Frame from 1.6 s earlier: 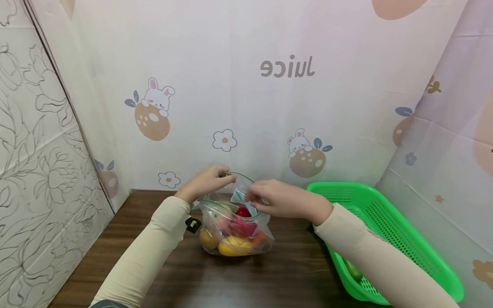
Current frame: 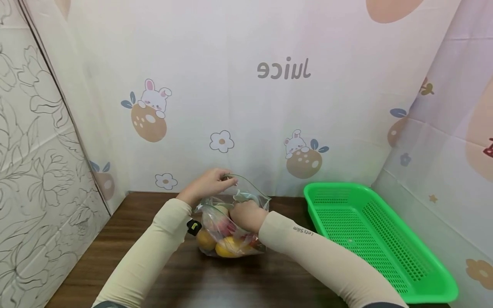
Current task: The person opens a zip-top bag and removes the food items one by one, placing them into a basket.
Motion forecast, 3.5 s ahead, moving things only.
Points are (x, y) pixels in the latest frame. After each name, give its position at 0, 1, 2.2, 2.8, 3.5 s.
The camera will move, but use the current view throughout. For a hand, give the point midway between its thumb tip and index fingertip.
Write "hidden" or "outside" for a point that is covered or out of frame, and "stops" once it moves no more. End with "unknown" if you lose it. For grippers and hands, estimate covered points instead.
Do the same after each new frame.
red bell pepper: (242, 234) (242, 228) (248, 197) (292, 206) (352, 231)
right hand: (244, 229) (244, 218) (248, 201) (291, 210) (350, 228)

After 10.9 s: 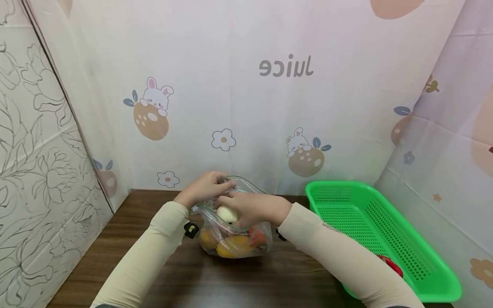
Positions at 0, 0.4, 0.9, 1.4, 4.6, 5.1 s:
white radish: (227, 215) (234, 209) (252, 202) (285, 203) hidden (390, 259)
right hand: (232, 220) (235, 214) (253, 208) (286, 208) unknown

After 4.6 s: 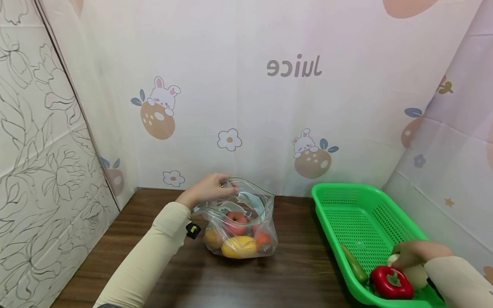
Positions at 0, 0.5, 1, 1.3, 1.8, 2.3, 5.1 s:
left hand: (245, 188) (247, 191) (248, 193) (249, 192) (247, 195) (245, 196) (249, 203)

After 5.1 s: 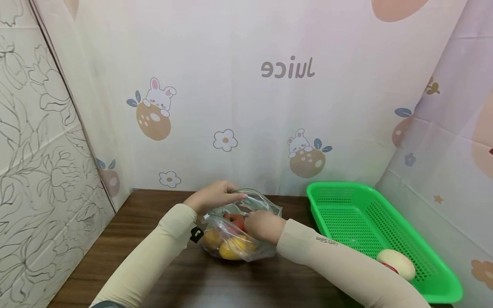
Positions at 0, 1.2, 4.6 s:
orange carrot: hidden (258, 205) (349, 245)

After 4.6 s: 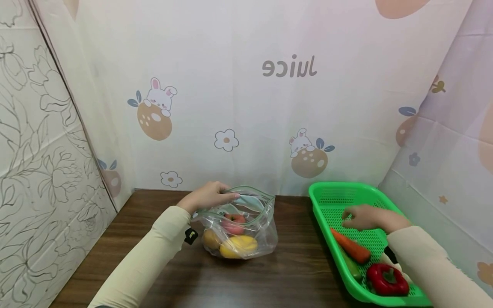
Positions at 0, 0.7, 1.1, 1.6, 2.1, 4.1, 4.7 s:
clear zip-top bag: (238, 223) (239, 223) (239, 223) (238, 224) (238, 226) (238, 230) (236, 235)
yellow mango: (239, 246) (239, 246) (239, 246) (239, 246) (239, 246) (230, 240) (237, 222)

